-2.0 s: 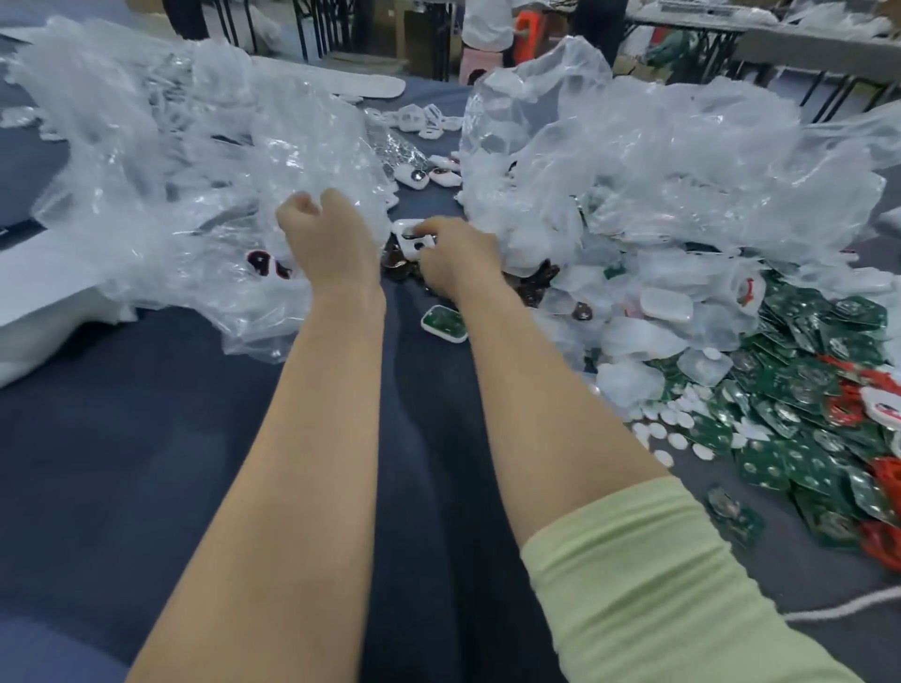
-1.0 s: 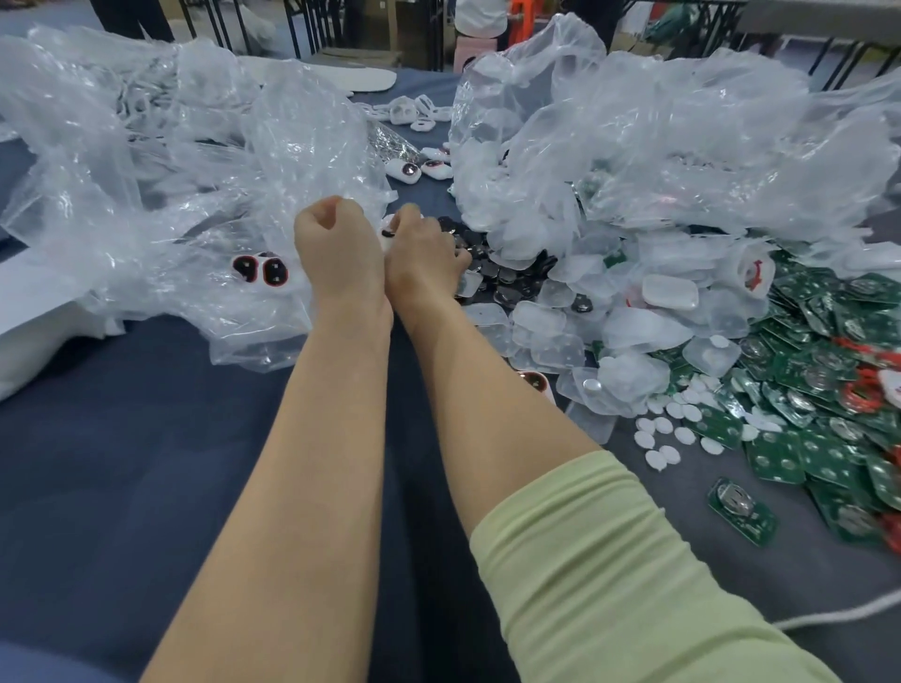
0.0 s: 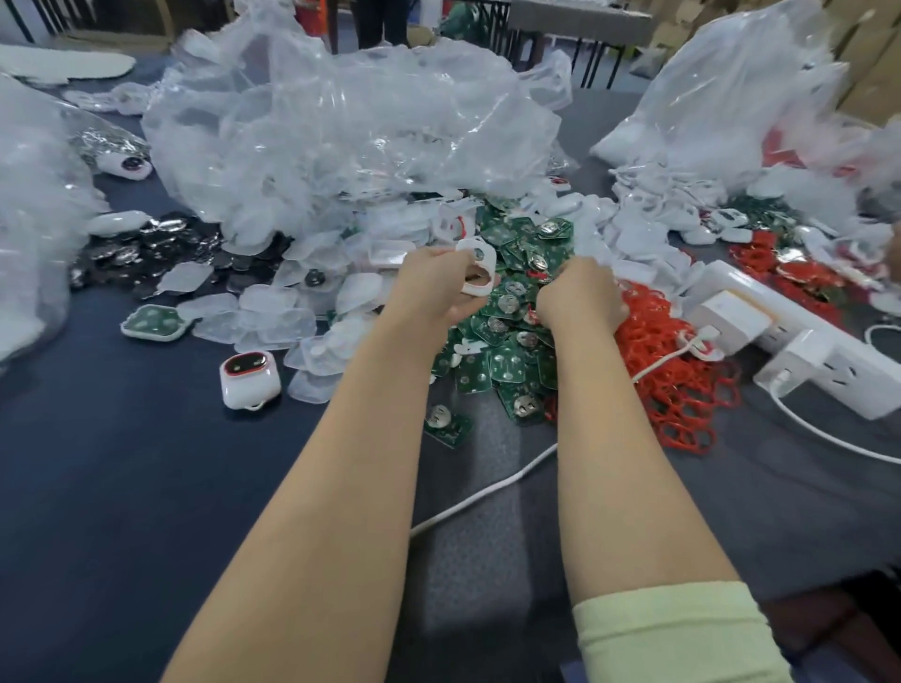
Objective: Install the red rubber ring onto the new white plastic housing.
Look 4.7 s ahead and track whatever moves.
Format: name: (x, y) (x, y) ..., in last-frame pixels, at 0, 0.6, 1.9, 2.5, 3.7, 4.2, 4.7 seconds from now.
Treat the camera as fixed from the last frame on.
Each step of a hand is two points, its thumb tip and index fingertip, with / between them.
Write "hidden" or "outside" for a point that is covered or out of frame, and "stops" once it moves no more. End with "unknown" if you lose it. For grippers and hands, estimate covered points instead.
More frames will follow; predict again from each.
white plastic housing: (476, 265) (378, 243) (364, 234) (358, 237) (358, 236) (364, 243) (367, 244)
red rubber ring: hidden (420, 237) (373, 246) (369, 250) stops
left hand: (474, 258)/(475, 258) (366, 244)/(369, 238) (353, 237)/(361, 248) (358, 241)/(350, 248) (344, 243)/(341, 246) (345, 245)/(348, 248) (367, 250)/(354, 254)
right hand: (558, 295)/(564, 280) (413, 234)/(409, 213) (391, 228)/(390, 237) (381, 236)/(383, 247) (386, 239)/(385, 243) (383, 242)/(387, 247) (386, 245)/(392, 252)

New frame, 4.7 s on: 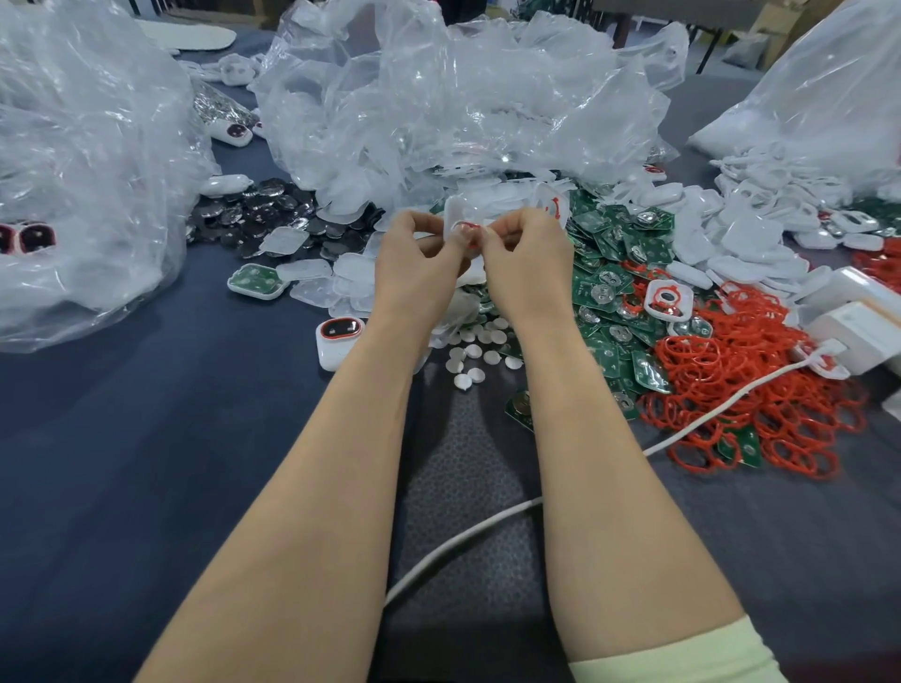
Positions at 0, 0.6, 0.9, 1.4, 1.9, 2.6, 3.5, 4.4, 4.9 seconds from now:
left hand: (464, 225)/(450, 229) (458, 214)/(459, 215) (460, 222)/(460, 218) (465, 224)/(457, 222) (459, 225)/(460, 225) (465, 226)/(464, 236) (466, 223)/(474, 232) (466, 219)/(484, 243) (454, 223)/(475, 226)

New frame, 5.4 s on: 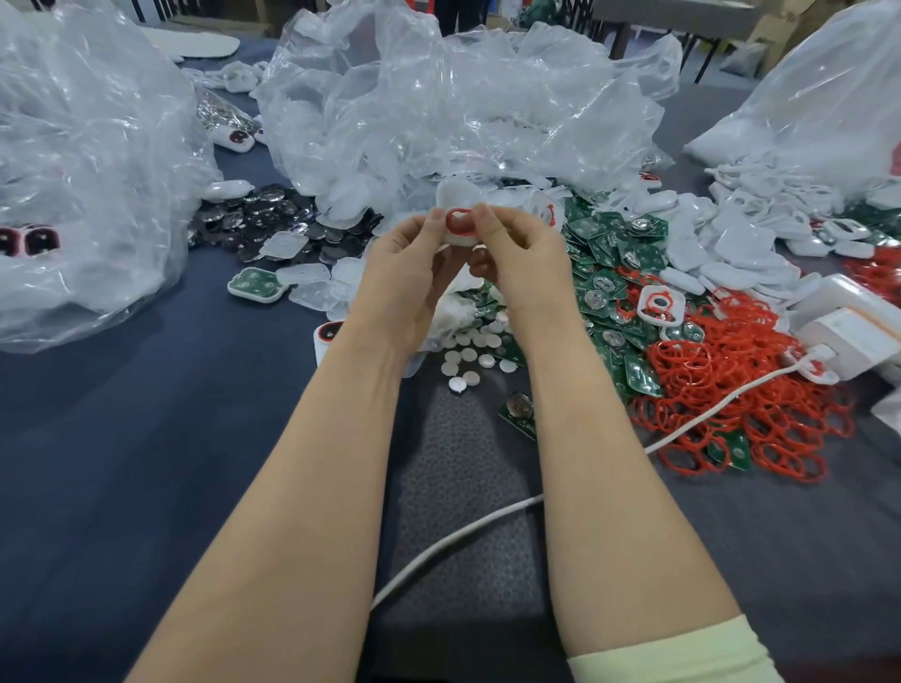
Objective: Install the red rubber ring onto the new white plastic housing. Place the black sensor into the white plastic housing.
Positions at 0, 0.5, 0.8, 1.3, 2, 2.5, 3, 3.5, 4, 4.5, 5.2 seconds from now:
white plastic housing: (459, 213) (452, 224) (450, 222) (456, 226) (453, 228) (453, 227) (458, 224) (462, 224) (476, 208) (243, 178) (282, 192)
red rubber ring: (460, 221) (455, 236) (454, 231) (458, 236) (456, 238) (461, 240) (462, 237) (462, 232) (367, 216) (259, 197) (294, 206)
left hand: (441, 218)/(468, 227) (432, 222)/(453, 235) (426, 224)/(449, 230) (434, 226)/(453, 235) (431, 227)/(454, 237) (450, 222)/(464, 243) (447, 220)/(464, 233) (444, 223)/(465, 235) (452, 217)/(458, 209) (238, 188)/(263, 190) (273, 195)/(294, 197)
right hand: (478, 212)/(465, 224) (476, 224)/(473, 230) (474, 221)/(473, 227) (469, 225)/(472, 233) (470, 226)/(473, 233) (473, 227)/(475, 235) (468, 234)/(473, 231) (471, 228)/(471, 229) (471, 208)/(484, 226) (349, 206)/(333, 200) (367, 195)/(367, 190)

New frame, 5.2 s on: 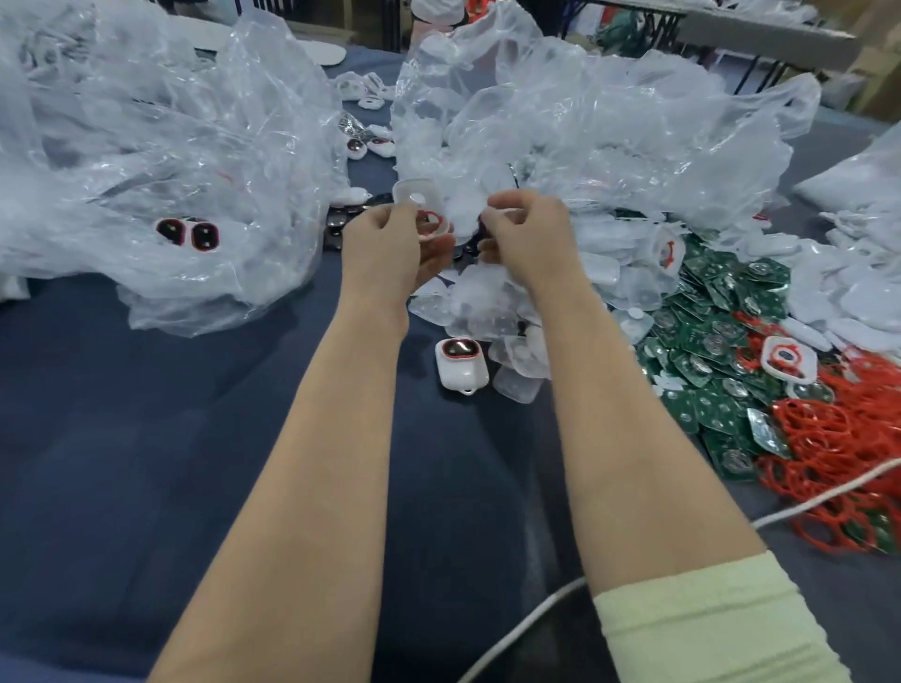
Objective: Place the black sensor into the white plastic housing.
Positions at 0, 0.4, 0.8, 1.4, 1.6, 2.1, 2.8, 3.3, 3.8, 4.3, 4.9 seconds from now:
white plastic housing: (421, 208) (578, 250) (580, 265) (579, 257) (576, 257) (593, 260) (588, 250) (587, 249) (588, 243) (585, 250) (592, 262)
red rubber ring: (429, 223) (577, 264) (582, 276) hidden hidden hidden hidden hidden hidden hidden hidden
black oval sensor: (486, 221) (622, 242) (606, 251) (594, 270) (582, 273) (585, 274) (589, 267) (590, 265) (587, 258) (586, 266) (586, 254)
left hand: (411, 210)/(432, 214) (549, 251)/(578, 259) (560, 262)/(582, 268) (576, 270)/(592, 272) (566, 280)/(578, 271) (578, 282)/(592, 274) (573, 256)/(585, 271) (569, 262)/(581, 251) (580, 266)/(581, 249) (574, 260)/(580, 256) (578, 257)/(558, 240)
right hand: (490, 215)/(487, 210) (619, 252)/(629, 240) (615, 254)/(609, 242) (593, 280)/(587, 260) (598, 275)/(588, 252) (597, 274)/(598, 264) (594, 273)/(603, 265) (603, 258)/(605, 255) (594, 256)/(615, 249) (588, 268)/(585, 265) (601, 269)/(609, 260)

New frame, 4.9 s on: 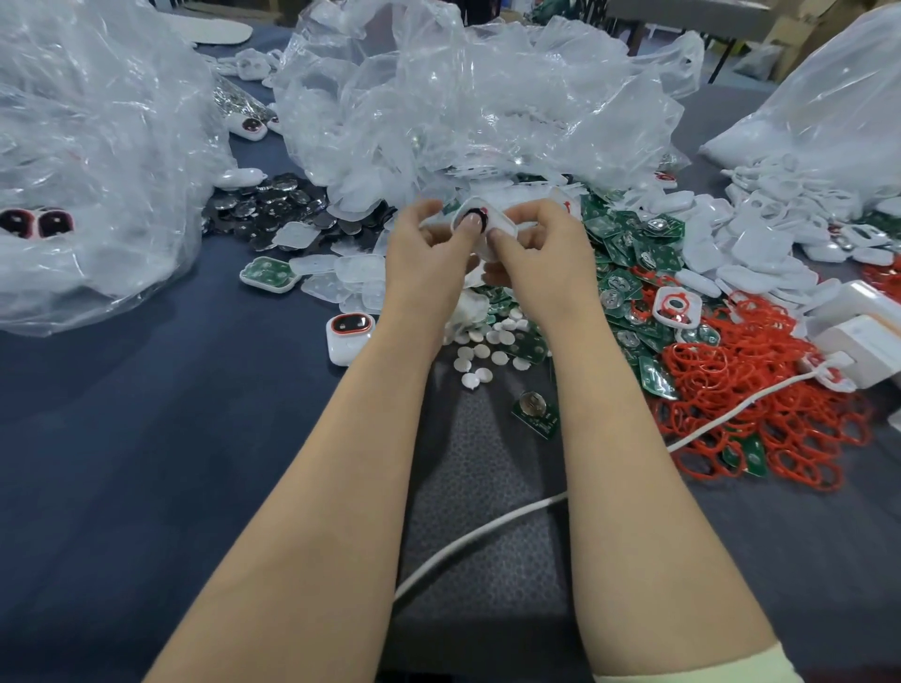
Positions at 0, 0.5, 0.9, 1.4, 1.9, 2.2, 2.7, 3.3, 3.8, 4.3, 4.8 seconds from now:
white plastic housing: (484, 225) (491, 240) (480, 241) (476, 241) (468, 238) (471, 237) (477, 240) (479, 240) (472, 237) (484, 230) (482, 240)
black oval sensor: (477, 218) (489, 226) (483, 227) (520, 204) (490, 211) (489, 207) (489, 225) (496, 219) (495, 210) (491, 215) (480, 227)
left hand: (469, 222)/(451, 206) (478, 217)/(484, 213) (472, 219)/(479, 213) (451, 229)/(461, 222) (461, 238)/(458, 222) (464, 241)/(460, 219) (469, 238)/(473, 220) (473, 241)/(473, 220) (465, 241)/(467, 219) (480, 228)/(484, 207) (473, 226)/(474, 220)
right hand: (494, 232)/(498, 222) (497, 230)/(499, 197) (478, 232)/(470, 211) (519, 214)/(526, 196) (494, 229)/(494, 204) (493, 223)/(497, 204) (503, 224)/(508, 225) (512, 215)/(514, 219) (507, 222)/(505, 201) (487, 221)/(493, 218) (496, 223)/(496, 221)

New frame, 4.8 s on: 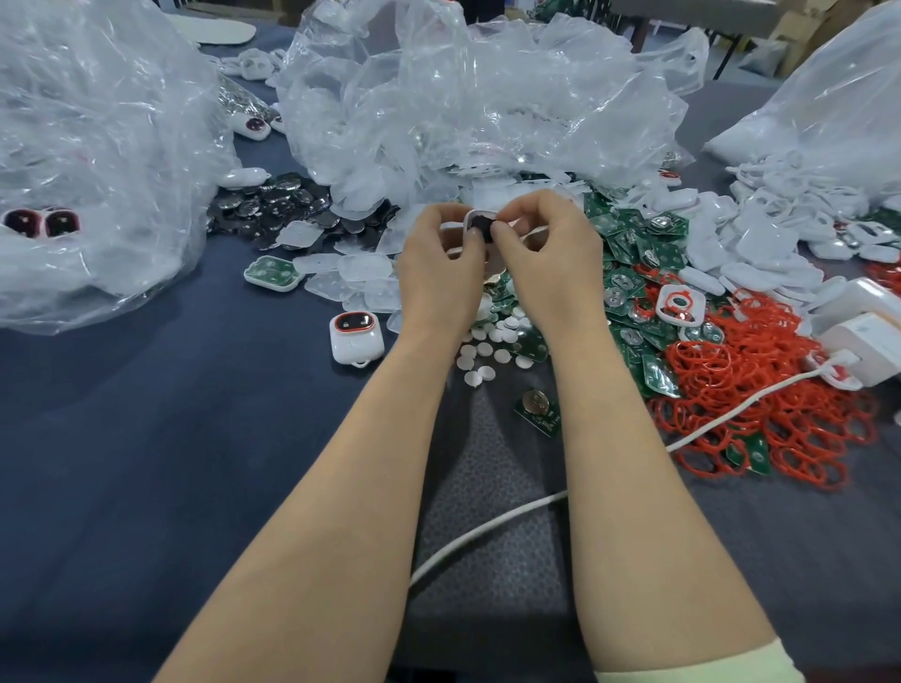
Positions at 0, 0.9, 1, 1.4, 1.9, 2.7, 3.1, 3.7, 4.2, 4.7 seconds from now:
white plastic housing: (484, 238) (485, 253) (485, 253) (493, 256) (492, 251) (496, 249) (495, 251) (495, 244) (466, 241) (476, 245)
black oval sensor: (481, 225) (489, 235) (484, 237) (490, 239) (491, 239) (493, 235) (491, 238) (492, 240) (465, 231) (473, 235)
small white round button: hidden hidden hidden hidden hidden hidden hidden hidden (501, 311) (494, 278)
left hand: (475, 224)/(476, 218) (475, 228)/(474, 231) (469, 230)/(474, 230) (474, 228)/(486, 228) (480, 238)/(484, 232) (478, 230)/(482, 226) (481, 237)/(483, 226) (486, 244)/(494, 241) (455, 233)/(457, 220) (468, 239)/(465, 226)
right hand: (498, 221)/(498, 219) (486, 241)/(485, 223) (489, 235)/(489, 226) (505, 228)/(501, 226) (496, 227)/(501, 216) (499, 228)/(506, 220) (501, 230)/(503, 229) (495, 245)/(508, 234) (492, 317)/(505, 329) (501, 271)/(498, 281)

